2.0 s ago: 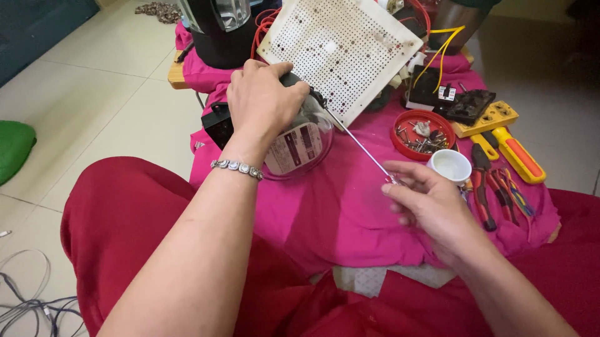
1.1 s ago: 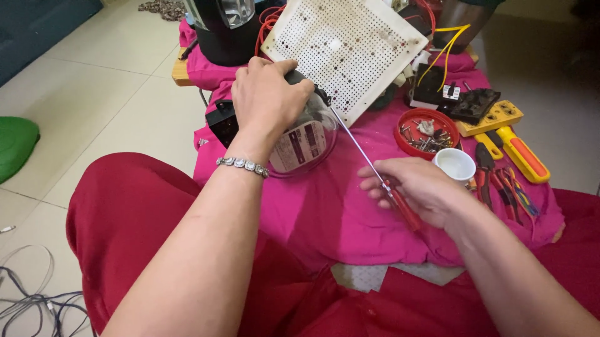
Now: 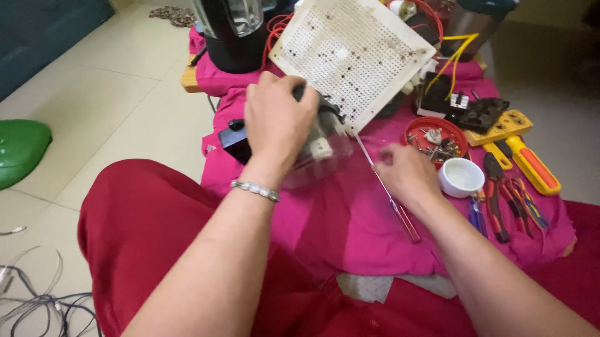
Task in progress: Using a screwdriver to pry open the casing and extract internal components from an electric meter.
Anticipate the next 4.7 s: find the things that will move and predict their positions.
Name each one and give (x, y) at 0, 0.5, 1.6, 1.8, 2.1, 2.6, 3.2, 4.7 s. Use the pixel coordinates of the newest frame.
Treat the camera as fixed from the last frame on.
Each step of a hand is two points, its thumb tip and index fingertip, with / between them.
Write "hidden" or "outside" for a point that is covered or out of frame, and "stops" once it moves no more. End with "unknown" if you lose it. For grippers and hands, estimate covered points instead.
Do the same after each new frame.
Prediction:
red-handled screwdriver: (386, 190) (386, 190) (386, 190) (386, 190) (386, 190) (391, 194) (409, 184) (405, 177)
left hand: (309, 89)/(304, 86) (308, 91)/(305, 89) (333, 155)/(325, 83) (336, 152)/(321, 78) (338, 148)/(330, 86) (338, 147)/(327, 84) (332, 148)/(317, 67) (331, 146)/(320, 71)
right hand: (378, 166)/(380, 158) (344, 120)/(344, 128) (349, 121)/(341, 125) (347, 118)/(342, 125) (379, 172)/(385, 167) (405, 213)/(405, 206) (416, 202)/(407, 187) (413, 189)/(402, 182)

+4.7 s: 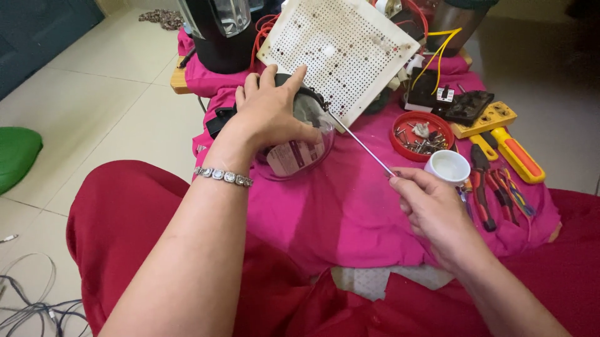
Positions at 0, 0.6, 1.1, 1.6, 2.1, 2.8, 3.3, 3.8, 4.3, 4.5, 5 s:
right hand: (396, 182)/(386, 176) (395, 173)/(385, 188) (388, 188)/(381, 170) (396, 178)/(381, 174) (388, 181)/(382, 180) (388, 178)/(379, 172) (393, 180)/(391, 159) (387, 187)/(380, 166) (389, 177)/(376, 172) (384, 190)/(376, 163) (380, 183)/(373, 169)

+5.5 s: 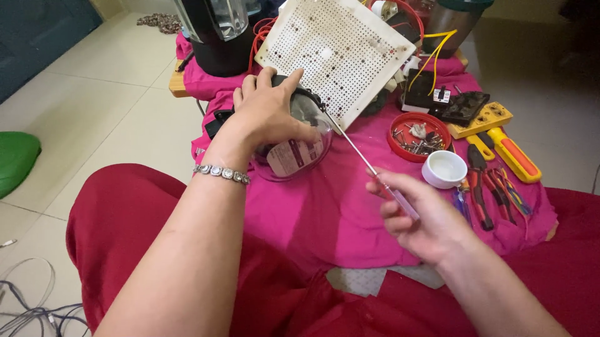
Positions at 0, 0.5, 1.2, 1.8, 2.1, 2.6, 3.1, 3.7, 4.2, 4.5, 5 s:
red-handled screwdriver: (373, 172) (382, 171) (380, 174) (375, 175) (368, 178) (375, 160) (358, 183) stops
right hand: (385, 178)/(375, 173) (381, 182)/(382, 168) (383, 182)/(379, 168) (378, 177)/(371, 178) (372, 173)/(360, 182) (369, 165)/(365, 167) (345, 128)/(341, 134) (329, 112)/(330, 118) (323, 110)/(325, 118) stops

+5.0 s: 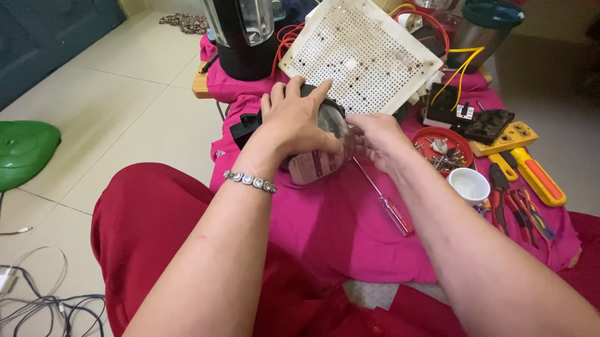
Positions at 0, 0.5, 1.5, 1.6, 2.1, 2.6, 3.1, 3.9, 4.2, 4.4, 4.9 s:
black electric meter body: (285, 126) (285, 127) (284, 126) (284, 125) (285, 127) (286, 125) (286, 126) (285, 127) (287, 131) (290, 133) (293, 140)
clear glass meter cover with black rim: (319, 148) (319, 148) (318, 147) (318, 147) (319, 149) (318, 147) (319, 148) (321, 149) (326, 150) (330, 151) (335, 157)
left hand: (335, 145)/(327, 82) (336, 146)/(327, 81) (335, 146)/(327, 81) (335, 146)/(327, 81) (337, 148)/(328, 82) (337, 146)/(329, 81) (338, 147)/(330, 82) (339, 150)/(326, 77) (347, 149)/(326, 76) (351, 155)/(330, 72) (357, 159)/(319, 85)
right hand: (346, 118)/(347, 123) (349, 121)/(349, 124) (351, 121)/(351, 126) (351, 119)/(351, 122) (351, 122)/(353, 123) (351, 117)/(353, 123) (350, 133)/(354, 132) (391, 135)/(395, 136) (355, 114)/(353, 132) (353, 107)/(350, 127) (359, 107)/(354, 130)

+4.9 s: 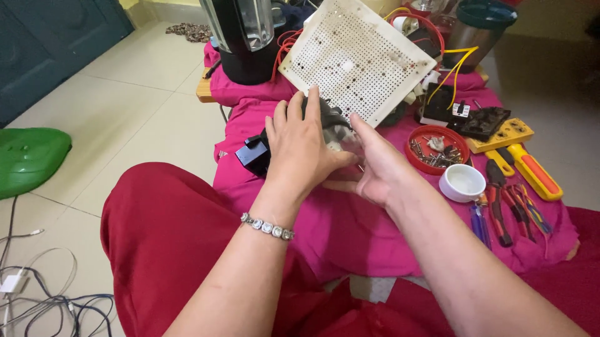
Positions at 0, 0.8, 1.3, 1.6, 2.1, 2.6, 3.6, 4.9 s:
black electric meter body: (289, 139) (286, 139) (286, 137) (285, 132) (284, 132) (283, 134) (268, 126) (281, 140)
clear glass meter cover with black rim: (330, 155) (326, 156) (323, 159) (325, 160) (335, 171) (336, 174) (334, 189) (345, 197)
left hand: (351, 157)/(313, 86) (353, 149)/(322, 91) (309, 115)/(311, 97) (298, 109)/(302, 88) (333, 123)/(300, 83) (324, 116)/(293, 84) (240, 91)/(235, 109) (262, 155)/(260, 172)
right hand: (351, 105)/(348, 129) (333, 110)/(340, 131) (341, 121)/(345, 134) (347, 127)/(350, 138) (369, 110)/(347, 137) (343, 116)/(345, 139) (363, 160)/(359, 164) (375, 174)/(380, 169)

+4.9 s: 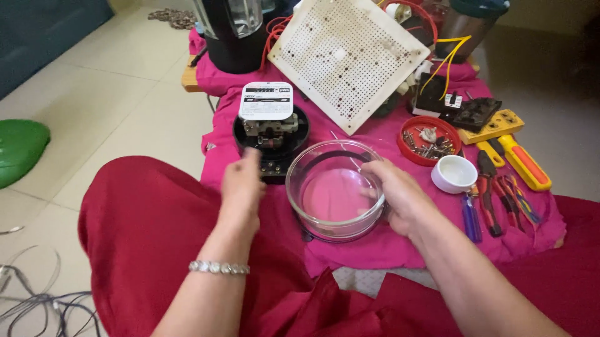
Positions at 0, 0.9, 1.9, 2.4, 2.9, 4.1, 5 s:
red-handled screwdriver: (363, 176) (363, 176) (395, 178) (411, 159) (403, 173) (403, 156) (440, 115)
clear glass meter cover with black rim: (336, 190) (340, 194) (340, 200) (341, 198) (340, 196) (342, 195) (388, 161)
left hand: (252, 147)/(251, 165) (312, 184)/(294, 189) (311, 191)/(297, 186) (313, 186)/(299, 183) (313, 185)/(302, 180) (304, 168)/(303, 170) (350, 139)/(348, 136)
right hand: (365, 167)/(370, 162) (370, 178)/(373, 158) (402, 198)/(409, 188) (397, 168)/(392, 168) (387, 181)/(385, 178) (387, 189)/(387, 166) (435, 155)/(430, 132)

